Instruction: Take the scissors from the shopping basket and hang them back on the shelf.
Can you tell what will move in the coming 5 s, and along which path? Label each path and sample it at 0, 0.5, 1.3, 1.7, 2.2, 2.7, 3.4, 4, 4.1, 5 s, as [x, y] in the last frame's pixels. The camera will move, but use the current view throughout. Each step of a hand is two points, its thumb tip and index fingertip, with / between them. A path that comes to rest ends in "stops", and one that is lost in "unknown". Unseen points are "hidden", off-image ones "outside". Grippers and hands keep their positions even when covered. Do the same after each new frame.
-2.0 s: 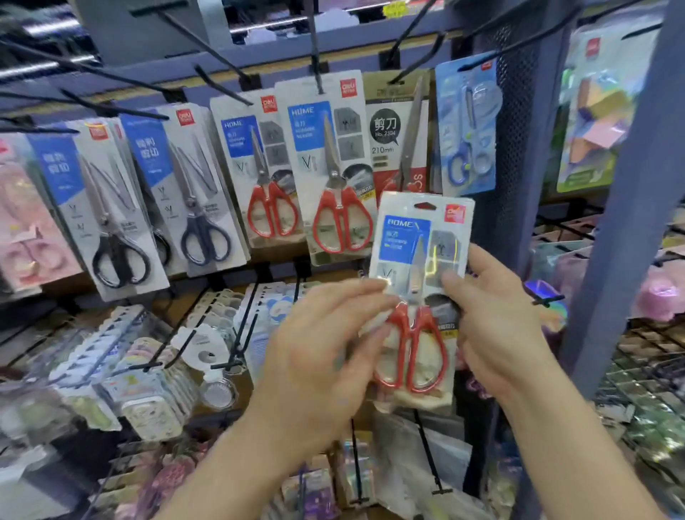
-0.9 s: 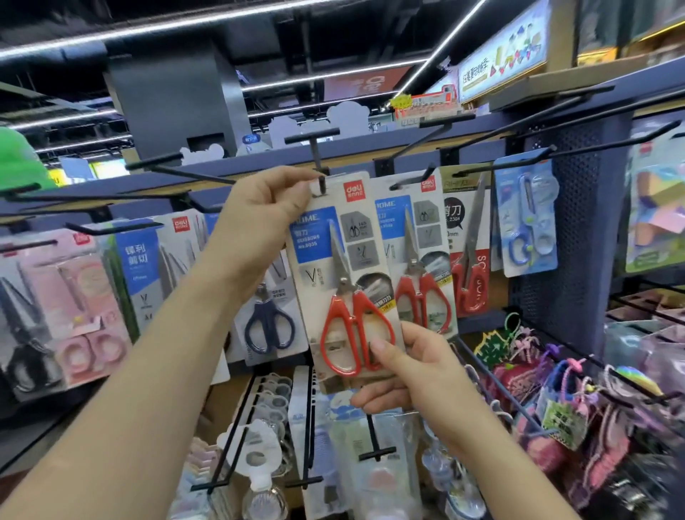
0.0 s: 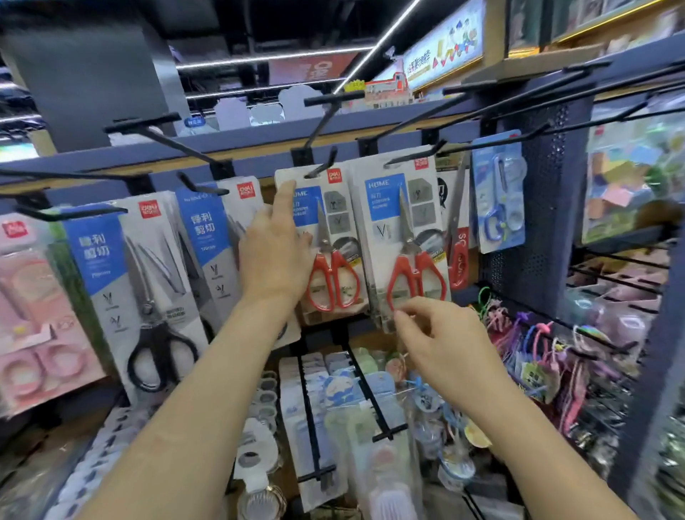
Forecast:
left hand: [305, 231]/[287, 175] [514, 373]/[515, 363] outside outside outside outside outside outside outside outside
right hand: [397, 309]/[392, 327] [633, 435]/[621, 438] outside outside outside outside outside outside outside outside

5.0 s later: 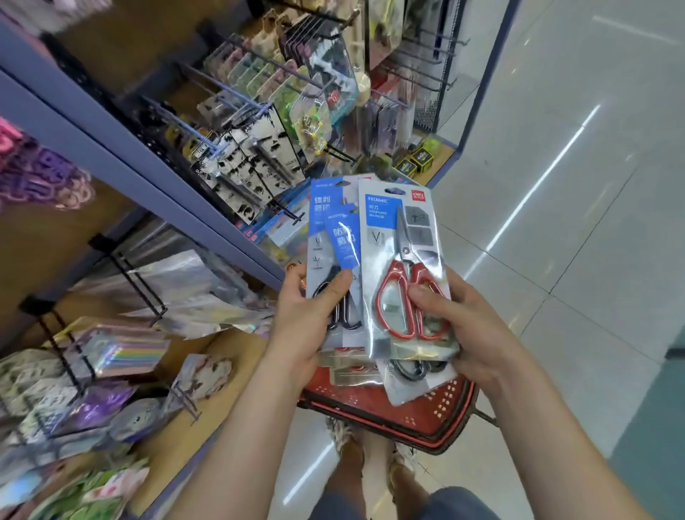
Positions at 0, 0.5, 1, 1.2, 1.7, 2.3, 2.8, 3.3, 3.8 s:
large red-handled scissors pack: [405, 268] [429, 234] [145, 275] hidden hidden hidden hidden hidden hidden
black-handled silver-blade scissors pack: [330, 231] [266, 249] [91, 317] outside hidden hidden hidden hidden hidden
black-handled dark-blade scissors pack: [349, 268] [360, 191] hidden hidden hidden hidden hidden hidden hidden
red-handled scissors pack: hidden [345, 295] [186, 388] outside hidden hidden hidden hidden hidden
left hand: [356, 272]/[334, 266] [273, 288]/[249, 260] [26, 365]/[64, 344] outside unknown
right hand: [408, 300]/[402, 274] [405, 269]/[387, 259] [77, 424]/[105, 370] outside unknown

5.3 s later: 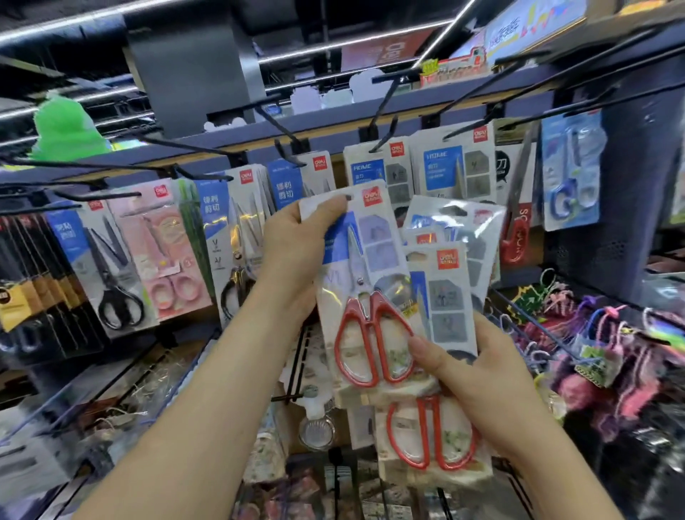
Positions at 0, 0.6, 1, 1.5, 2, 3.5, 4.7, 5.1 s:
large red-handled scissors pack: [462, 241] [613, 222] [677, 203] [644, 180] [567, 189] [536, 196] [511, 172] [555, 175]
red-handled scissors pack: [364, 292] [418, 247] [453, 240] [449, 223] [393, 224] [396, 164] hidden hidden
red-handled scissors pack: [420, 238] [539, 216] [629, 188] [606, 173] [530, 193] [489, 266] [418, 210] [395, 207]
red-handled scissors pack: [433, 362] [553, 346] [629, 321] [614, 310] [542, 316] [525, 301] [490, 281] [523, 285]
left hand: [345, 200]/[348, 200] [410, 139]/[405, 155] [462, 144]/[457, 140] [449, 109]/[446, 115] [380, 120]/[392, 124] [414, 188]/[397, 169] [384, 218]/[381, 158] [379, 211]/[371, 164]
right hand: [415, 346]/[411, 313] [545, 311]/[531, 298] [589, 299]/[606, 281] [588, 287]/[577, 266] [524, 295]/[509, 276] [478, 311]/[470, 288] [494, 245]/[472, 266] [527, 269]/[509, 253]

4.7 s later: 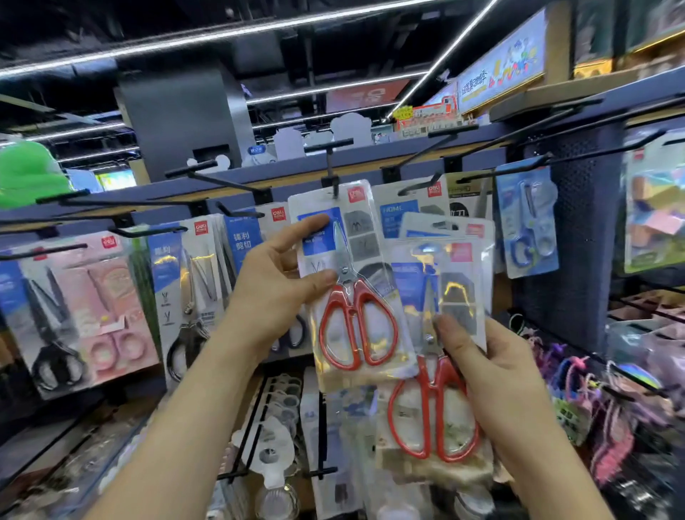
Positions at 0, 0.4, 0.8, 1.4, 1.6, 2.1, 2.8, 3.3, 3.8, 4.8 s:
large red-handled scissors pack: [455, 236] [495, 242] [466, 245] [457, 269] [457, 263] [424, 282] [475, 308] [467, 313] [423, 344] [346, 330]
black-handled dark-blade scissors pack: hidden [403, 304] hidden hidden hidden hidden [405, 296] [398, 310] [419, 318] [465, 336]
red-handled scissors pack: [349, 284] [344, 266] [340, 212] [340, 212] hidden hidden hidden hidden hidden hidden
red-handled scissors pack: [433, 354] [465, 362] [445, 373] [398, 342] [386, 320] [358, 285] [342, 270] [381, 252] stops
left hand: [333, 278]/[328, 217] [338, 263]/[329, 217] [387, 253]/[387, 229] [378, 223]/[379, 219] [365, 191]/[365, 196] [338, 173]/[343, 179] [331, 246]/[317, 198] [401, 262]/[384, 236] [398, 288]/[398, 287] [286, 274]/[302, 266]
right hand: [439, 312]/[423, 329] [475, 336]/[456, 319] [453, 344]/[435, 323] [418, 366]/[408, 374] [463, 291]/[405, 335] [390, 328]/[375, 346] [455, 342]/[466, 314] [454, 356]/[499, 267] [417, 398]/[442, 305] [486, 422]/[515, 327]

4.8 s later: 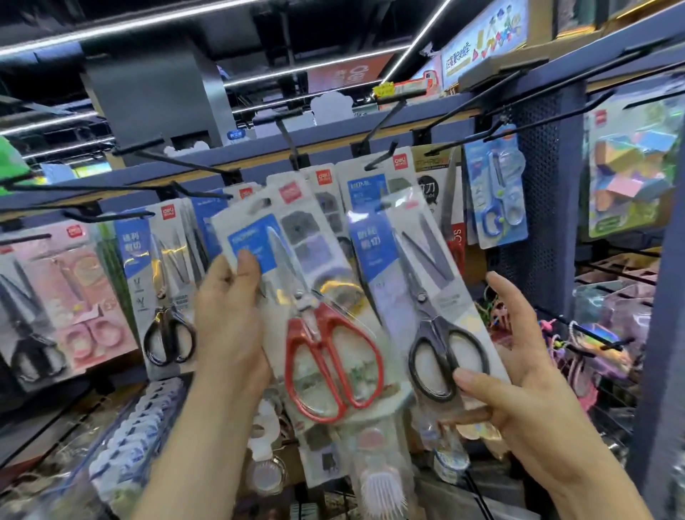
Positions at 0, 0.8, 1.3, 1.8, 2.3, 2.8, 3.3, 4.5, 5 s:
large red-handled scissors pack: [310, 302] [416, 258] [405, 260] [390, 241] stops
black-handled dark-blade scissors pack: [423, 300] hidden hidden [506, 241] [448, 271] [205, 357] outside outside outside
left hand: [250, 251]/[265, 242] [396, 136]/[390, 138] [381, 150]/[372, 142] [372, 235]/[351, 173] [344, 212]/[349, 199] [172, 266]/[170, 267] outside outside outside
right hand: [440, 378]/[470, 289] [459, 304]/[441, 314] [441, 304]/[425, 302] [498, 303]/[546, 241] [490, 333]/[455, 296] [279, 376]/[276, 372] [9, 447]/[38, 457] outside outside

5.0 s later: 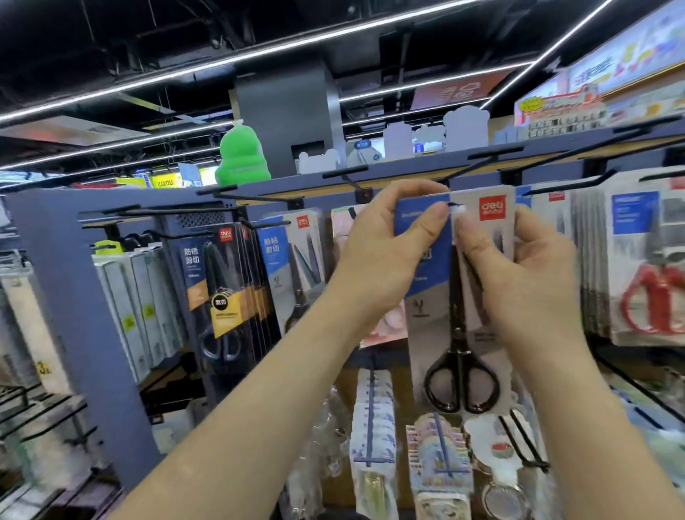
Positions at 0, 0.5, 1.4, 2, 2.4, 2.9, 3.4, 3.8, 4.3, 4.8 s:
black-handled dark-blade scissors pack: [457, 300] [481, 302] [457, 283] [457, 286] [457, 286] hidden hidden hidden hidden hidden
black-handled dark-blade scissors pack: [287, 268] [287, 268] [287, 268] [280, 279] [179, 313] [387, 328] [480, 289] [484, 292] [464, 285] [482, 303]
left hand: [436, 206]/[437, 191] [445, 257]/[439, 244] [430, 303]/[425, 280] [333, 297]/[267, 272] [323, 339]/[234, 281] [445, 198]/[451, 193] [493, 176]/[489, 187] [457, 213]/[454, 187] [444, 311]/[428, 252] [446, 338]/[433, 282]
right hand: [460, 213]/[455, 216] [481, 195]/[478, 230] [470, 310]/[471, 277] [472, 363]/[459, 338] [338, 407]/[336, 342] [459, 370]/[451, 386] [514, 329]/[481, 345] [514, 328]/[487, 348] [490, 341]/[494, 309] [522, 360]/[518, 297]

